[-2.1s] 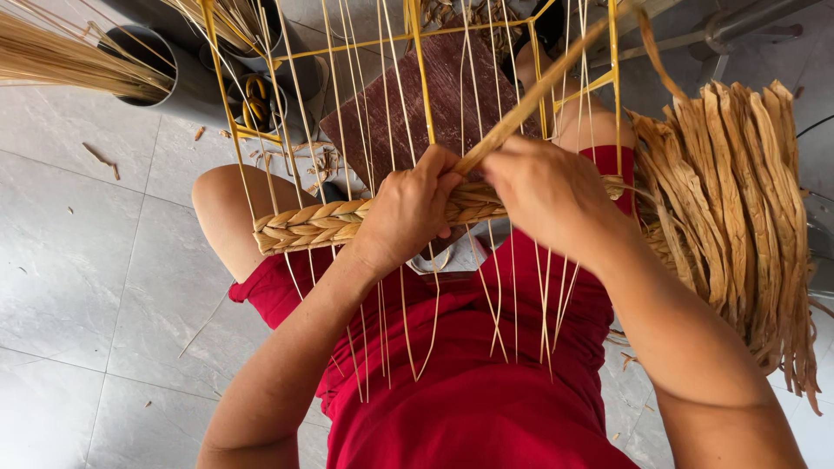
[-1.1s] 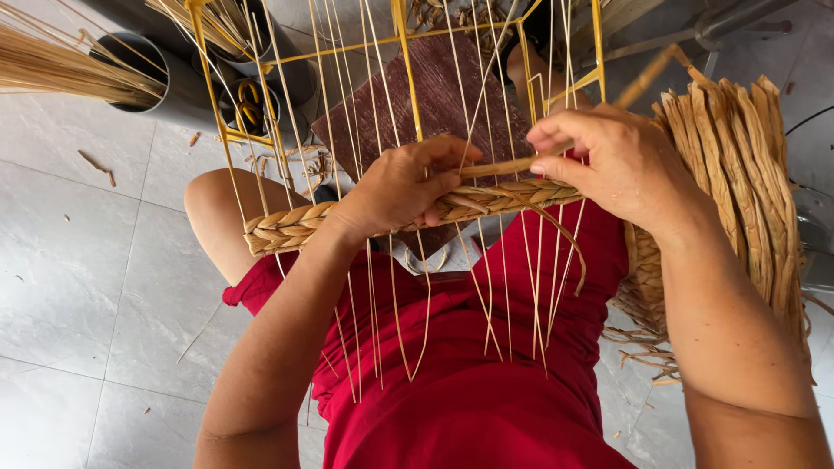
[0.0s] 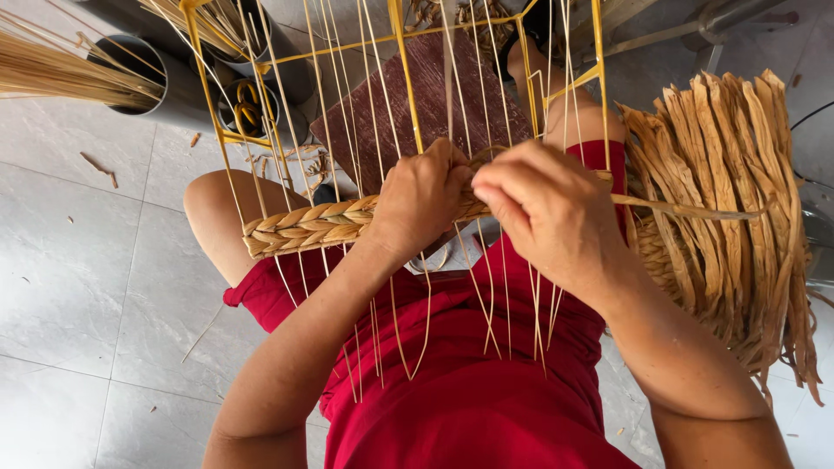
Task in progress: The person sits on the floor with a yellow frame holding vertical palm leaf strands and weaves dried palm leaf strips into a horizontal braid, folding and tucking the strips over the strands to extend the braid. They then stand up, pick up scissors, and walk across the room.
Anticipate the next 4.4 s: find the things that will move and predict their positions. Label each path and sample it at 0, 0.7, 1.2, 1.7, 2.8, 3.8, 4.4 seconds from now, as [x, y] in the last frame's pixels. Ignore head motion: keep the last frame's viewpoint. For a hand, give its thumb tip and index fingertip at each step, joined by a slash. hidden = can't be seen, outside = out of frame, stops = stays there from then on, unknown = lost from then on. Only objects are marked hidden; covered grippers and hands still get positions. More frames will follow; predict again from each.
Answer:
yellow wire frame with woven braid: [417, 124] [410, 120] [409, 121] [396, 115] [395, 123] stops
long dried palm strip: [632, 202] [559, 227] [555, 226] [570, 232] [616, 232] [579, 237] [592, 243]
short dried palm strip: [487, 156] [509, 128] [510, 180] [556, 197] [593, 196] [585, 195] [586, 196]
dried palm strip: hidden hidden hidden hidden hidden [690, 176] [695, 220]
left hand: [465, 164]/[458, 167] [457, 167]/[454, 164] [473, 175]/[478, 174] [443, 158]/[445, 138] [418, 185]/[428, 174] [413, 205]/[423, 191] [421, 208]/[431, 194]
right hand: [481, 184]/[487, 173] [563, 127]/[549, 135] [506, 183]/[516, 173] [584, 206]/[586, 198] [724, 155]/[727, 147] [622, 199]/[627, 200] [682, 189]/[674, 179]

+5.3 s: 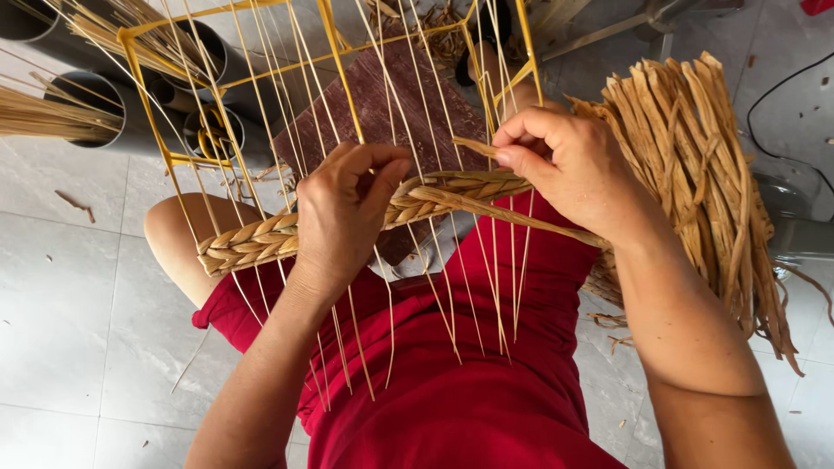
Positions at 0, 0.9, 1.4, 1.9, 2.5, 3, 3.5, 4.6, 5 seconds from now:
yellow wire frame with woven braid: [357, 130] [360, 142] [360, 140] [361, 142] [360, 145] [360, 146] [358, 146] [358, 148] [359, 153]
long dried palm strip: [541, 224] [603, 249] [605, 247] [536, 111] [533, 86] [515, 152] [521, 179] [607, 196] [536, 201]
dried palm strip: [573, 176] [563, 168] [570, 167] [554, 187] [535, 211] [553, 215] [546, 221] [539, 79] [560, 76]
left hand: [410, 167]/[408, 159] [420, 206]/[410, 199] [426, 182]/[408, 172] [445, 182]/[440, 183] [430, 181]/[432, 178] [442, 179]/[447, 176] [402, 142]/[403, 134] [460, 180]/[455, 172] [453, 176]/[449, 168]
right hand: [497, 156]/[494, 148] [438, 190]/[440, 179] [461, 219]/[476, 198] [497, 140]/[501, 136] [514, 94]/[506, 98] [497, 152]/[498, 131] [508, 201]/[526, 180] [472, 156]/[458, 142] [515, 117]/[508, 118]

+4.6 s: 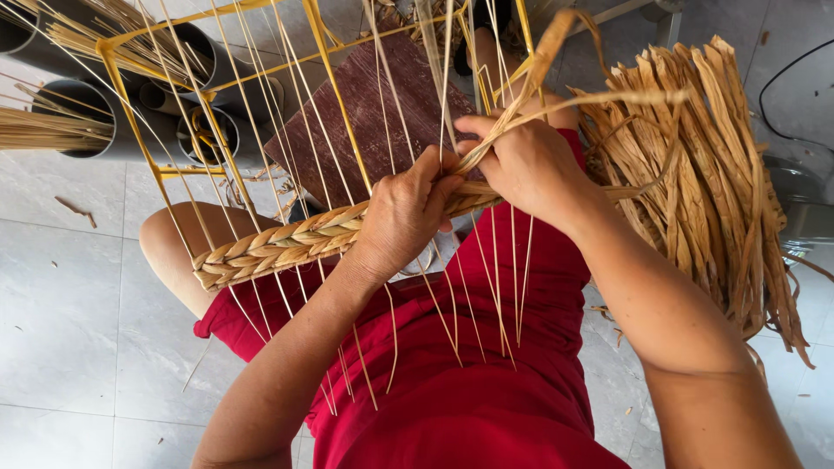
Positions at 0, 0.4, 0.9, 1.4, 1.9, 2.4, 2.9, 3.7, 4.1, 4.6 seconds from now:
long dried palm strip: [612, 193] [539, 199] [544, 202] [544, 202] [539, 204] [510, 112] [501, 69] [648, 116] [549, 164] [545, 161]
dried palm strip: [541, 72] [562, 69] [539, 144] [590, 166] [580, 132] hidden hidden [570, 187] [573, 187] [563, 195]
left hand: [460, 180]/[454, 171] [453, 176]/[449, 167] [464, 171]/[460, 170] [433, 118]/[442, 125] [462, 171]/[459, 141] [471, 158]/[460, 161] [467, 165]/[458, 161] [477, 165]/[475, 166] [470, 137]/[480, 155] [455, 148]/[454, 125]
right hand: [472, 153]/[458, 139] [515, 113]/[508, 114] [537, 120]/[519, 118] [525, 176]/[532, 170] [536, 211]/[540, 197] [498, 146]/[500, 135] [483, 141]/[488, 139] [539, 114]/[535, 105] [555, 163]/[564, 157] [545, 203]/[554, 168]

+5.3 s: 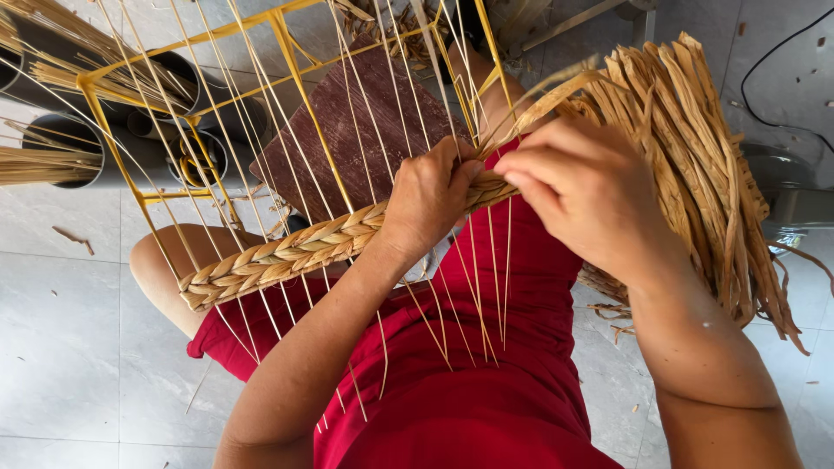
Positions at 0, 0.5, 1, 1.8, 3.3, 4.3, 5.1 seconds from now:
long dried palm strip: [535, 174] [542, 182] [540, 186] [540, 188] [546, 200] [547, 193] [556, 115]
dried palm strip: [554, 98] [561, 81] [595, 69] [573, 170] [617, 62] [584, 183] [568, 179]
left hand: [479, 160]/[470, 162] [478, 168]/[472, 162] [469, 155]/[466, 157] [475, 136]/[479, 147] [488, 154]/[483, 151] [476, 125]/[473, 118] [522, 152]/[503, 155]
right hand: [506, 175]/[507, 164] [560, 73]/[547, 82] [624, 88]/[607, 104] [530, 166]/[533, 154] [569, 88]/[561, 93] [555, 159]/[555, 157] [561, 138]/[566, 130]

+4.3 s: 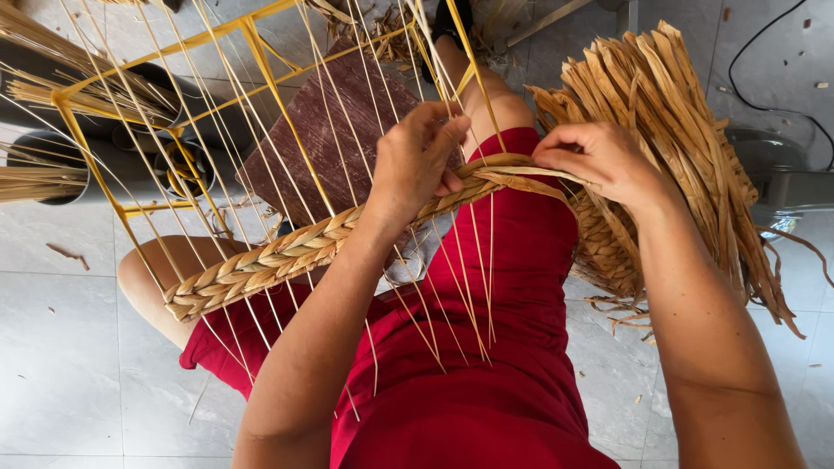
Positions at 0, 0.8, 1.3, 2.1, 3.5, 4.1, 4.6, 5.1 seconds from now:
long dried palm strip: [537, 188] [539, 109] [487, 84] [491, 132] [561, 122] [528, 131] [528, 131] [535, 132]
dried palm strip: [573, 176] [555, 172] [537, 177] [538, 191] [552, 218] stops
left hand: [459, 122]/[457, 116] [507, 148]/[489, 151] [484, 134]/[476, 147] [489, 142]/[482, 152] outside/[505, 432] outside/[481, 431] [474, 457]/[492, 428] [482, 223]/[492, 200]
right hand: [543, 153]/[542, 151] [545, 131]/[549, 123] [501, 123]/[490, 100] [504, 138]/[494, 128] [645, 83]/[654, 78] [656, 134]/[663, 128] [580, 142]/[580, 126] [551, 133]/[549, 124]

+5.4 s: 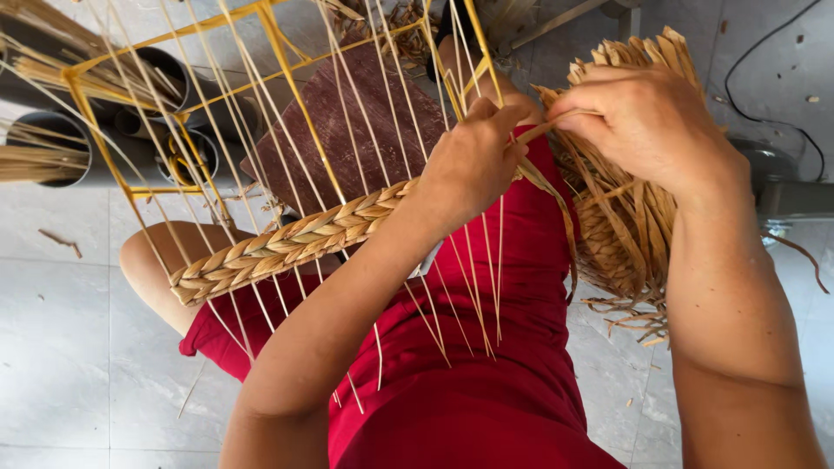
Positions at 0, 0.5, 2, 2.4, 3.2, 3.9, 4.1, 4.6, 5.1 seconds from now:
yellow wire frame with woven braid: [328, 169] [335, 145] [362, 118] [360, 120] [316, 134] stops
thin pale reed: hidden hidden [75, 56] outside [401, 316] [415, 331] [420, 326] [383, 307] [601, 208]
left hand: [522, 147]/[525, 113] outside [76, 56]/[78, 60] outside [481, 385]/[480, 390] [282, 227]/[292, 211] [310, 225]/[322, 209] [200, 240]/[210, 218] [355, 169]/[361, 145]
right hand: [563, 122]/[563, 113] [517, 164]/[508, 159] [463, 221]/[451, 216] [458, 221]/[446, 215] [375, 266]/[354, 265] [423, 278]/[408, 273] [408, 273]/[396, 266] [399, 304]/[401, 296] [627, 197]/[619, 200]

